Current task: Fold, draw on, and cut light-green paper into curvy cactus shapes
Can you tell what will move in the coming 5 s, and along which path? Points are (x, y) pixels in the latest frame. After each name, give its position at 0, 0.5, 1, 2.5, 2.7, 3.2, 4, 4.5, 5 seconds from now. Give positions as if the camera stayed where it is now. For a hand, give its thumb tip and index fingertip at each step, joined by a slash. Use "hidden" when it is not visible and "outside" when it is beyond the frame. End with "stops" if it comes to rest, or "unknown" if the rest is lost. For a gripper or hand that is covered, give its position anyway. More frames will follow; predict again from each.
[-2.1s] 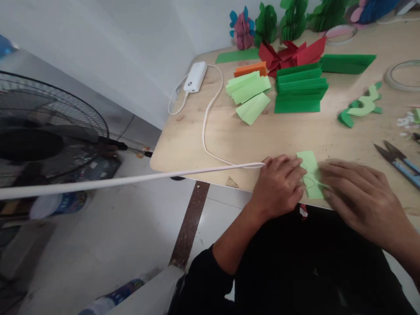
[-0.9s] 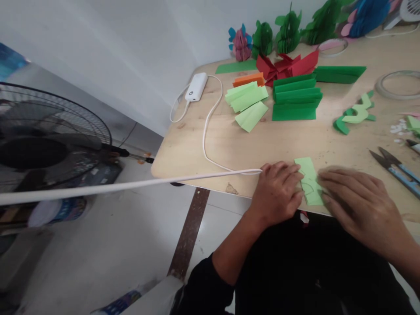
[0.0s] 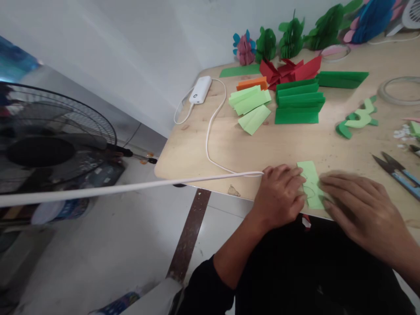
left hand: (304, 195)/(304, 181) (303, 197)/(304, 183) (302, 195)/(305, 183) (304, 194)/(305, 183) (303, 194)/(306, 183) (303, 194)/(306, 184) (305, 200)/(305, 196) (306, 206)/(305, 199) (306, 206)/(305, 199)

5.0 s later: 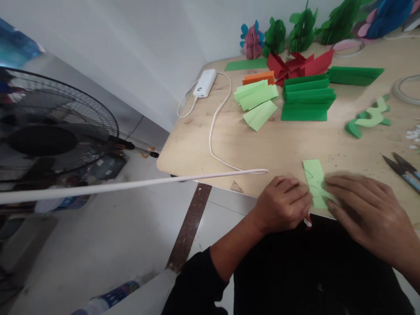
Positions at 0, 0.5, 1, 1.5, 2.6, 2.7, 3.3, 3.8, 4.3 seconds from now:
right hand: (331, 202)/(321, 190) (330, 202)/(320, 190) (330, 202)/(322, 192) (331, 202)/(320, 188) (331, 203)/(319, 185) (331, 203)/(319, 185) (329, 202)/(320, 188) (331, 203)/(321, 191) (324, 202)/(310, 185)

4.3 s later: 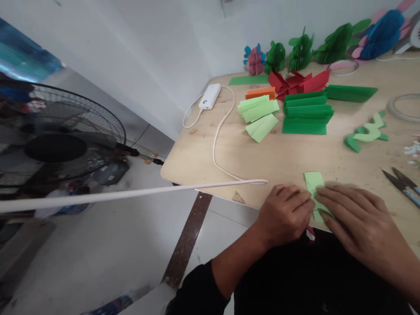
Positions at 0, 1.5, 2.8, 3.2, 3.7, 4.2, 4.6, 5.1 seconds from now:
left hand: (312, 212)/(313, 205) (312, 204)/(311, 193) stops

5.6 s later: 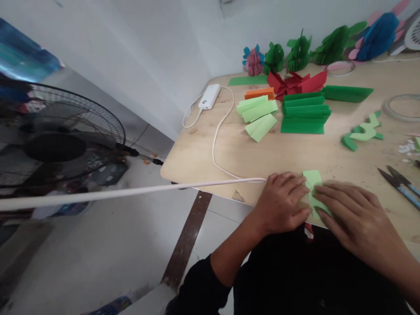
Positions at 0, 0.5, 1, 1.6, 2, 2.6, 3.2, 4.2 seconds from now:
left hand: (312, 210)/(309, 192) (310, 207)/(307, 191) (309, 207)/(307, 191) (309, 207)/(305, 191) (306, 201)/(305, 191) (304, 201)/(308, 190) (307, 208)/(310, 196) (304, 210)/(309, 197)
right hand: (321, 212)/(313, 199) (322, 213)/(312, 197) (321, 213)/(311, 198) (322, 213)/(310, 197) (321, 212)/(312, 198) (321, 211)/(312, 198) (320, 212)/(311, 198) (318, 165)/(312, 167)

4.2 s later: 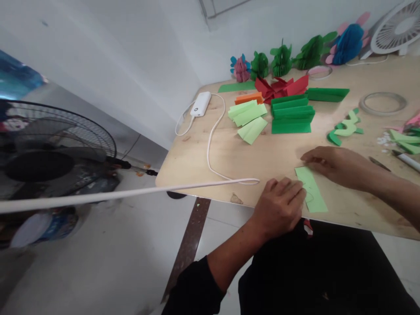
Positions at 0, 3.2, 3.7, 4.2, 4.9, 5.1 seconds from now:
white pen: (409, 161) hidden (335, 169) (332, 168) stops

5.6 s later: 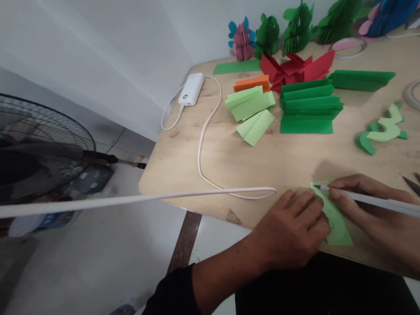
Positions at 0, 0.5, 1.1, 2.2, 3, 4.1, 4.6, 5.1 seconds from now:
white pen: (371, 199) (376, 207) (384, 215) (387, 215) (393, 223) (398, 234) (398, 240) (400, 235)
right hand: (328, 192)/(330, 192) (335, 198)/(336, 196) (341, 204)/(341, 202) (343, 203)/(342, 201) (348, 211)/(347, 206) (352, 220)/(352, 215) (349, 222)/(349, 219) (354, 220)/(354, 220)

